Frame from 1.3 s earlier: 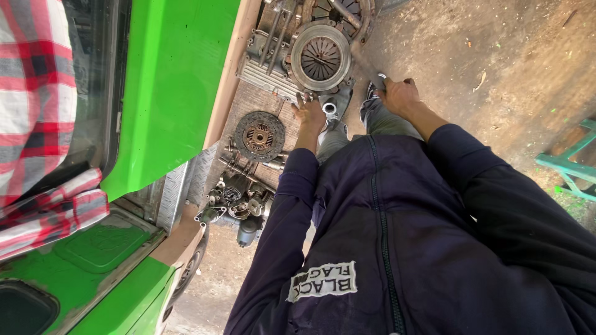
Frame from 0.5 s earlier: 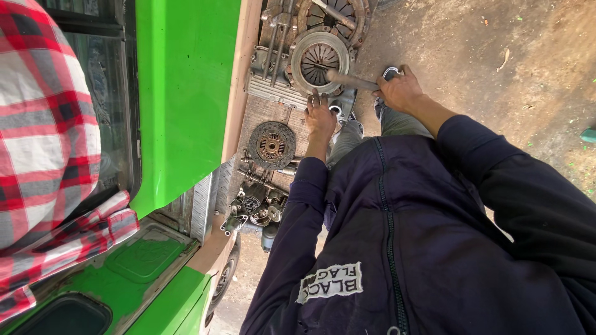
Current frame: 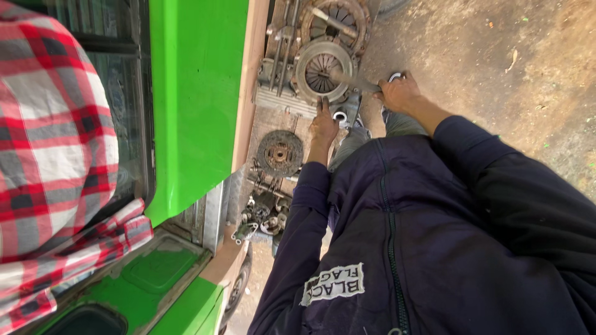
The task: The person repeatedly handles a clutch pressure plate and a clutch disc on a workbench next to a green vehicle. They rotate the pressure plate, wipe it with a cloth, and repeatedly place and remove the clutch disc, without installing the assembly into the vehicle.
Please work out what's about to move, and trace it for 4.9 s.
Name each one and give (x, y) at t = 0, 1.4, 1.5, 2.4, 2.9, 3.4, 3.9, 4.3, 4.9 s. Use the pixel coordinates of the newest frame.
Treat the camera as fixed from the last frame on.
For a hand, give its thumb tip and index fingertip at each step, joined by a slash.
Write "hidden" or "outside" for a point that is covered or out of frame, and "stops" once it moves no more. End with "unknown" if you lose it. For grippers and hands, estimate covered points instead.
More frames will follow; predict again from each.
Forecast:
large wooden-handled wire brush: (357, 83) (349, 60) (346, 61) (339, 49) (340, 52) (347, 46) (329, 71) (334, 65) (327, 53)
grey clutch pressure plate: (324, 72) (339, 81) (338, 81) (338, 74) stops
left hand: (338, 119)/(323, 95) (348, 125)/(337, 103) (349, 123)/(337, 103) (351, 113)/(337, 97) (357, 117)/(339, 100) (357, 122)/(340, 101) (352, 121)/(338, 97) (353, 117)/(339, 97) (356, 114)/(338, 96)
right hand: (376, 96)/(384, 88) (365, 72)/(376, 66) (364, 72)/(372, 65) (350, 60)/(361, 55) (352, 66)/(363, 59) (355, 62)/(367, 55) (348, 75)/(354, 68) (348, 73)/(356, 65) (342, 63)/(353, 61)

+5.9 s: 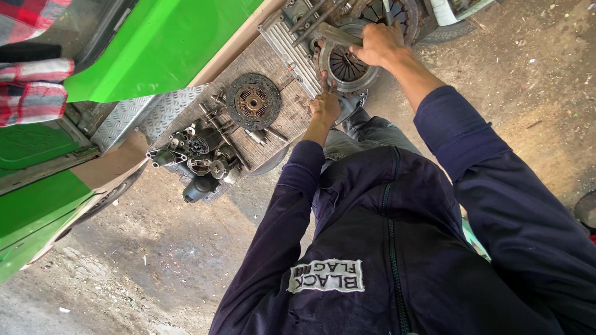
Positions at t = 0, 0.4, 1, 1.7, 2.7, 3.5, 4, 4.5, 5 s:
large wooden-handled wire brush: (342, 37) (355, 32) (367, 42) (356, 60) (360, 60) (363, 51) (353, 73) (369, 80) (396, 73)
right hand: (357, 46)/(369, 45) (366, 52)/(373, 50) (365, 75)/(374, 79) (365, 79)/(374, 83) (368, 80)/(377, 77) (364, 77)/(374, 71) (366, 85)/(375, 77) (382, 101)/(391, 95) (391, 102)/(399, 100)

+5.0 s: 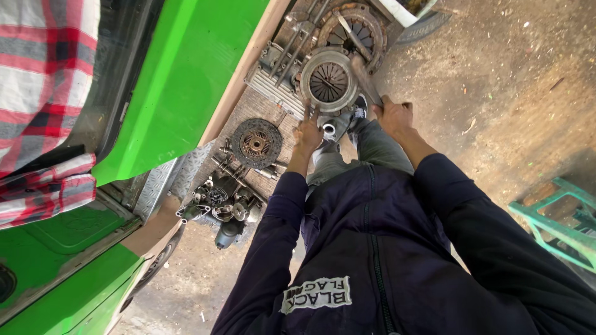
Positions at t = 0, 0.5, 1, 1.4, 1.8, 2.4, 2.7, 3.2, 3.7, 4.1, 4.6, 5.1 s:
large wooden-handled wire brush: (367, 82) (335, 107) (328, 88) (319, 82) (352, 62) (321, 85) (330, 58) (331, 84) (357, 88) (348, 104) (357, 95) (363, 50)
left hand: (322, 129)/(318, 101) (321, 127)/(310, 106) (319, 128)/(309, 107) (321, 123)/(316, 99) (326, 126)/(317, 101) (324, 130)/(315, 101) (322, 128)/(313, 102) (322, 130)/(314, 106) (319, 126)/(310, 102) (321, 123)/(315, 119) (325, 124)/(314, 109) (325, 131)/(313, 108)
right hand: (371, 109)/(379, 104) (354, 117)/(360, 108) (346, 96)/(353, 88) (339, 89)/(348, 83) (360, 83)/(372, 80) (340, 93)/(348, 87) (340, 82)/(352, 81) (344, 98)/(351, 87) (370, 107)/(379, 101) (368, 112)/(376, 105) (373, 110)/(382, 105) (368, 75)/(378, 77)

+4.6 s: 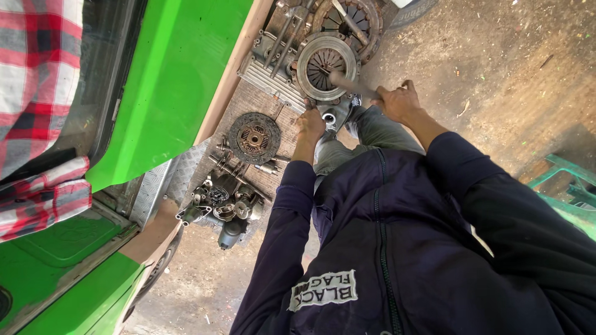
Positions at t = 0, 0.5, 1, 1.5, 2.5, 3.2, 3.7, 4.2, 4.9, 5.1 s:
large wooden-handled wire brush: (355, 87) (358, 41) (341, 54) (322, 93) (316, 78) (331, 85) (341, 96) (340, 103) (348, 65) (345, 68)
right hand: (372, 102)/(381, 95) (365, 66)/(376, 68) (346, 82)/(358, 87) (339, 104)/(346, 91) (337, 85)/(347, 83) (349, 99)/(358, 94) (363, 106)/(371, 98) (362, 113)/(370, 105) (354, 86)/(365, 89) (356, 85)/(366, 84)

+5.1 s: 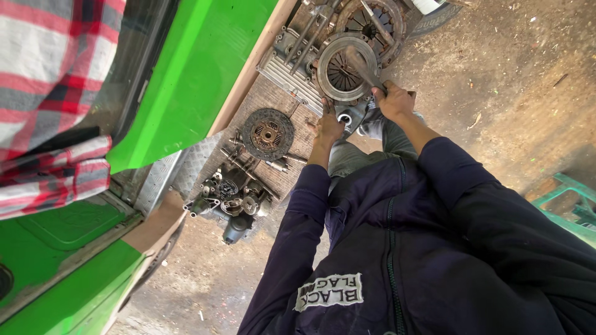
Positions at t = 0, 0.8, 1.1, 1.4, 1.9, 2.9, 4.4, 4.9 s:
large wooden-handled wire brush: (365, 71) (371, 55) (368, 31) (361, 19) (372, 35) stops
small thin pale-handled brush: (377, 22) (377, 22) (377, 22) (377, 22) (379, 21) (353, 91) (357, 74) (356, 75)
grey clutch pressure plate: (346, 69) (347, 74) (345, 75) (340, 81) (341, 81) (351, 77) stops
left hand: (344, 125)/(329, 101) (342, 120)/(332, 103) (332, 91)/(317, 83) (330, 78)/(310, 68) (333, 108)/(317, 91) (338, 111)/(326, 89) stops
right hand: (372, 89)/(382, 89) (384, 71)/(388, 62) (380, 54)/(386, 50) (370, 45)/(378, 40) (378, 47)/(390, 37) (353, 103)/(351, 92) (362, 75)/(355, 64) (362, 84)/(358, 77)

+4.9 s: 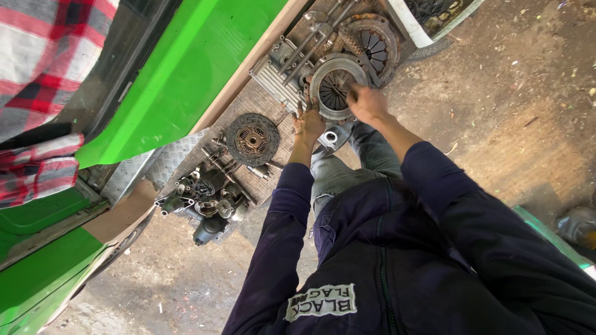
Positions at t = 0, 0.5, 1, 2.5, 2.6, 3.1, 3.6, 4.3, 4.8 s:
small thin pale-handled brush: (341, 91) (343, 90) (347, 86) (354, 89) (345, 98) (351, 93) (355, 93) (344, 100) (343, 99)
right hand: (345, 100)/(343, 93) (346, 94)/(346, 82) (348, 91)/(345, 81) (355, 100)/(359, 96) (347, 107)/(349, 99) (355, 101)/(352, 95) (355, 100)/(353, 92) (351, 112)/(355, 105) (354, 119)/(356, 104)

